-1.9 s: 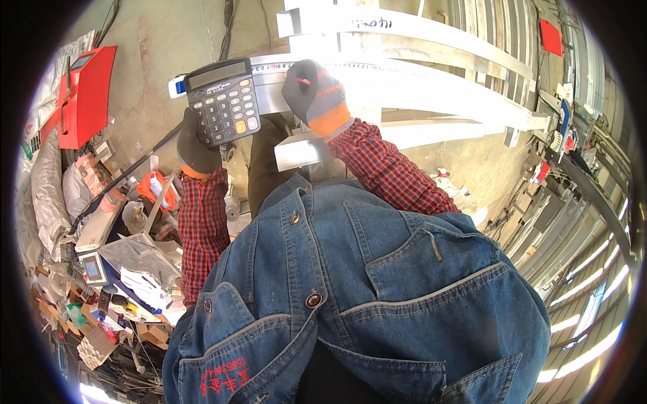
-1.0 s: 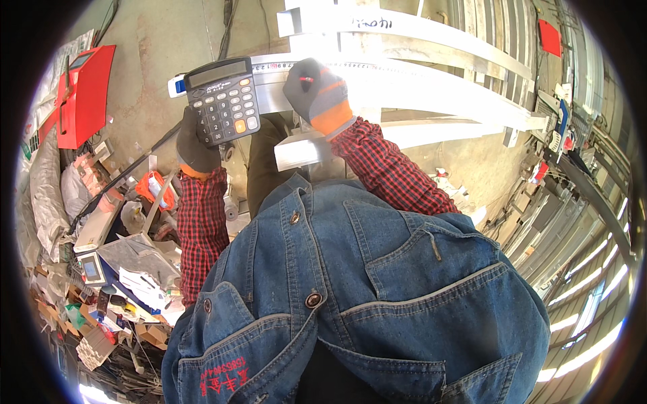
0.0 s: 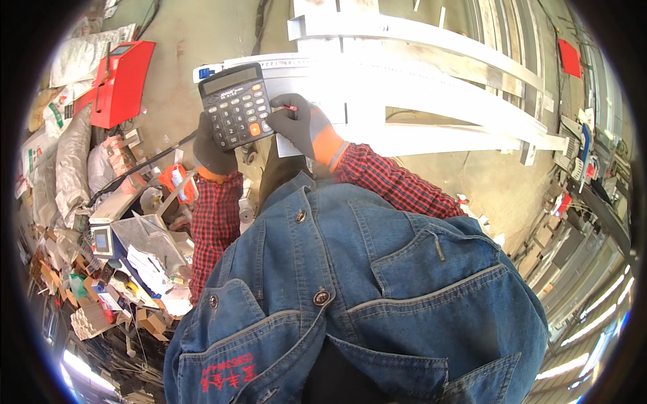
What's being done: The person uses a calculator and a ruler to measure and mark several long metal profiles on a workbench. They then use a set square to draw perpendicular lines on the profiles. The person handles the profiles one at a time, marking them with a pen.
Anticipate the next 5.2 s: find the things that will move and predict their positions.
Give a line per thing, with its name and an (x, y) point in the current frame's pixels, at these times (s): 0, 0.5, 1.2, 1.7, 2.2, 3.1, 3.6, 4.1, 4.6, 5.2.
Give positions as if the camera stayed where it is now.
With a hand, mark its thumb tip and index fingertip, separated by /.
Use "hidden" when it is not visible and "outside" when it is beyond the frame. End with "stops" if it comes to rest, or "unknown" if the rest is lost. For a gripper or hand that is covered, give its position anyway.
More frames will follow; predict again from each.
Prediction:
black desktop calculator: (237, 106) (237, 102) (208, 105) stops
red marking pen: (289, 107) (295, 104) (290, 91) (289, 91) (290, 91) (296, 84) (304, 83) (307, 80) (289, 80) (291, 82)
left hand: (215, 118)/(222, 103) (204, 111)/(223, 99) (177, 110)/(196, 100) (181, 111)/(198, 103) (182, 107)/(199, 99) (182, 110)/(200, 100) (195, 113)/(198, 100) (187, 111)/(199, 101) (180, 108)/(199, 100) (180, 108)/(200, 100)
right hand: (273, 120)/(276, 107) (280, 111)/(280, 100) (276, 87)/(279, 81) (277, 87)/(283, 81) (279, 88)/(284, 83) (282, 80)/(287, 75) (291, 79)/(295, 75) (291, 76)/(296, 72) (276, 80)/(280, 72) (279, 83)/(284, 75)

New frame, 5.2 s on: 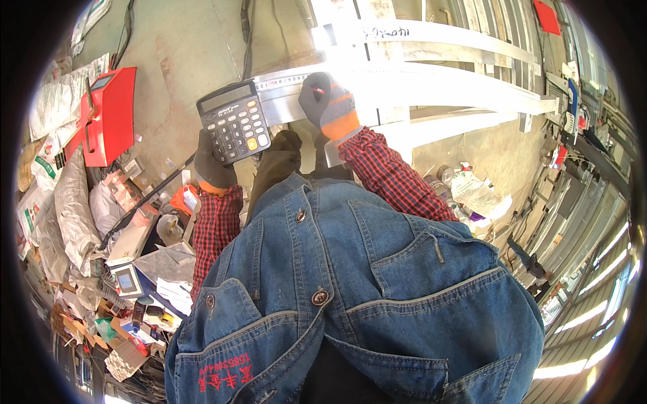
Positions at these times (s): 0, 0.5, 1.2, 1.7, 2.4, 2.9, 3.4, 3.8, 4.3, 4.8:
red marking pen: (317, 91) (322, 89) (312, 90) (312, 91) (310, 92) (310, 92) (311, 90) (322, 86) (284, 128) (284, 129)
left hand: (200, 133)/(220, 121) (212, 134)/(220, 122) (214, 133)/(221, 121) (205, 132)/(222, 120) (203, 132)/(222, 119) (206, 131)/(223, 119) (201, 132)/(217, 117) (196, 133)/(212, 117) (203, 142)/(218, 127) (207, 142)/(222, 127)
right hand: (305, 93)/(308, 85) (308, 92)/(310, 85) (301, 96)/(304, 85) (300, 93)/(302, 85) (299, 93)/(300, 85) (301, 93)/(301, 84) (300, 94)/(301, 86) (305, 87)/(308, 77) (269, 141)/(273, 126) (269, 137)/(275, 127)

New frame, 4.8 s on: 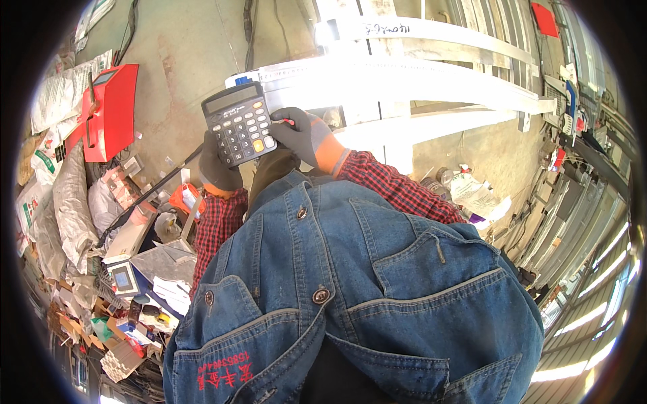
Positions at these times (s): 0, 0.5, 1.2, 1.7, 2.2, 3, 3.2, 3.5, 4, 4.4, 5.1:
black desktop calculator: (240, 124) (244, 134) (295, 194) (306, 220) (283, 239) (218, 276) (193, 274) (195, 272) (184, 266) (182, 268) (183, 277)
red marking pen: (287, 121) (302, 136) (325, 161) (321, 157) hidden hidden hidden hidden hidden hidden hidden
left hand: (210, 134)/(225, 120) (213, 140)/(230, 126) (246, 186)/(268, 168) (256, 208)/(273, 187) (256, 226)/(263, 206) (222, 249)/(218, 233) (197, 253)/(193, 245) (194, 256)/(193, 253) (189, 247)/(183, 248) (188, 252)/(185, 250) (192, 257)/(185, 256)
right hand: (272, 129)/(278, 120) (291, 142)/(288, 132) (323, 167)/(310, 160) (315, 168)/(305, 153) (291, 194)/(287, 182) (242, 211)/(245, 197) (252, 212)/(256, 197) (271, 218)/(275, 202) (283, 215)/(286, 196) (290, 209)/(275, 195) (293, 214)/(284, 208)

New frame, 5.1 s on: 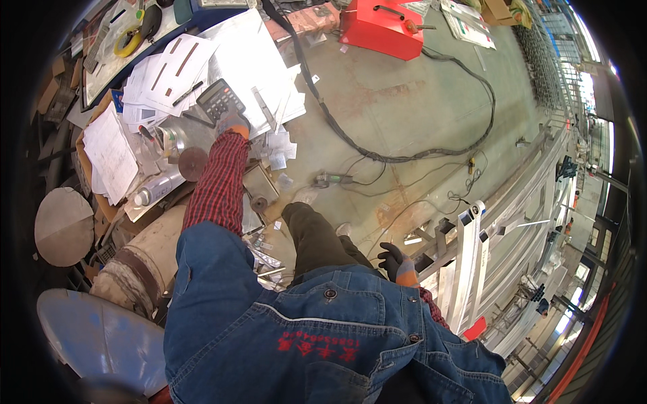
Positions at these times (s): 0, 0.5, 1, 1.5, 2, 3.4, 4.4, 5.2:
blue and white tape measure: (477, 208) (477, 208) (477, 208) (477, 208) (477, 208) (479, 205) (467, 272) (254, 151)
metal triangular set square: (266, 109) (266, 109) (292, 117) (319, 126) (445, 292) (416, 327) (400, 348) (419, 302)
left hand: (235, 117)/(231, 103) (238, 111)/(232, 101) (262, 107)/(251, 106) (311, 120)/(301, 113) (423, 267)/(426, 255) (472, 199)/(478, 191) (463, 265)/(462, 256) (259, 146)/(249, 139)
right hand: (387, 256)/(381, 245) (386, 254)/(382, 244) (380, 256)/(378, 245) (391, 266)/(390, 259) (439, 298)/(432, 289) (404, 325)/(401, 317) (387, 346)/(382, 339) (417, 311)/(407, 308)

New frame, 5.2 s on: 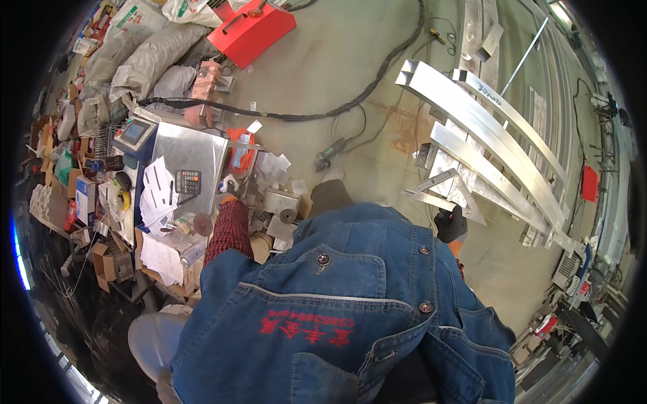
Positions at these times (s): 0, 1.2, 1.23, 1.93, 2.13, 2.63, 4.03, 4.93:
metal triangular set square: (448, 195) (470, 235) (475, 240) (519, 279) (537, 266) (550, 217) (550, 210) (543, 198)
left hand: (232, 181)/(226, 182) (370, 151)/(371, 139) (400, 165)/(404, 151) (527, 274)/(522, 274) (537, 268)/(535, 265) (540, 231)/(542, 223) (542, 224)/(544, 218) (536, 213)/(539, 205)
right hand: (456, 206)/(447, 210) (471, 246)/(461, 244) (477, 250)/(467, 248) (513, 288)/(509, 280) (519, 283)/(515, 277) (542, 265)/(538, 260) (541, 224)/(538, 223) (542, 224)/(539, 222)

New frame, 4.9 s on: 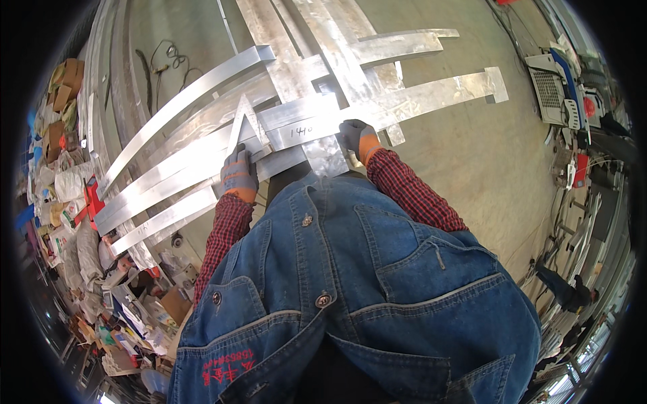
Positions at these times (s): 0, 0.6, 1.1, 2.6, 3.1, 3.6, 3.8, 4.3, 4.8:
metal triangular set square: (248, 129) (249, 127) (252, 126) (256, 125) (256, 124) (257, 124) (257, 124) (257, 125) (268, 121)
left hand: (250, 164)/(245, 150) (252, 161)/(247, 151) (255, 162)/(251, 151) (257, 162)/(254, 152) (256, 161)/(255, 152) (257, 160)/(254, 151) (258, 159)/(255, 151) (258, 158)/(254, 149) (279, 155)/(273, 147)
right hand: (341, 125)/(338, 124) (341, 123)/(343, 123) (340, 117)/(340, 117) (340, 116)/(340, 115) (341, 116)/(340, 115) (342, 117)/(341, 116) (342, 117)/(341, 116) (342, 115)/(342, 114) (349, 107)/(353, 110)

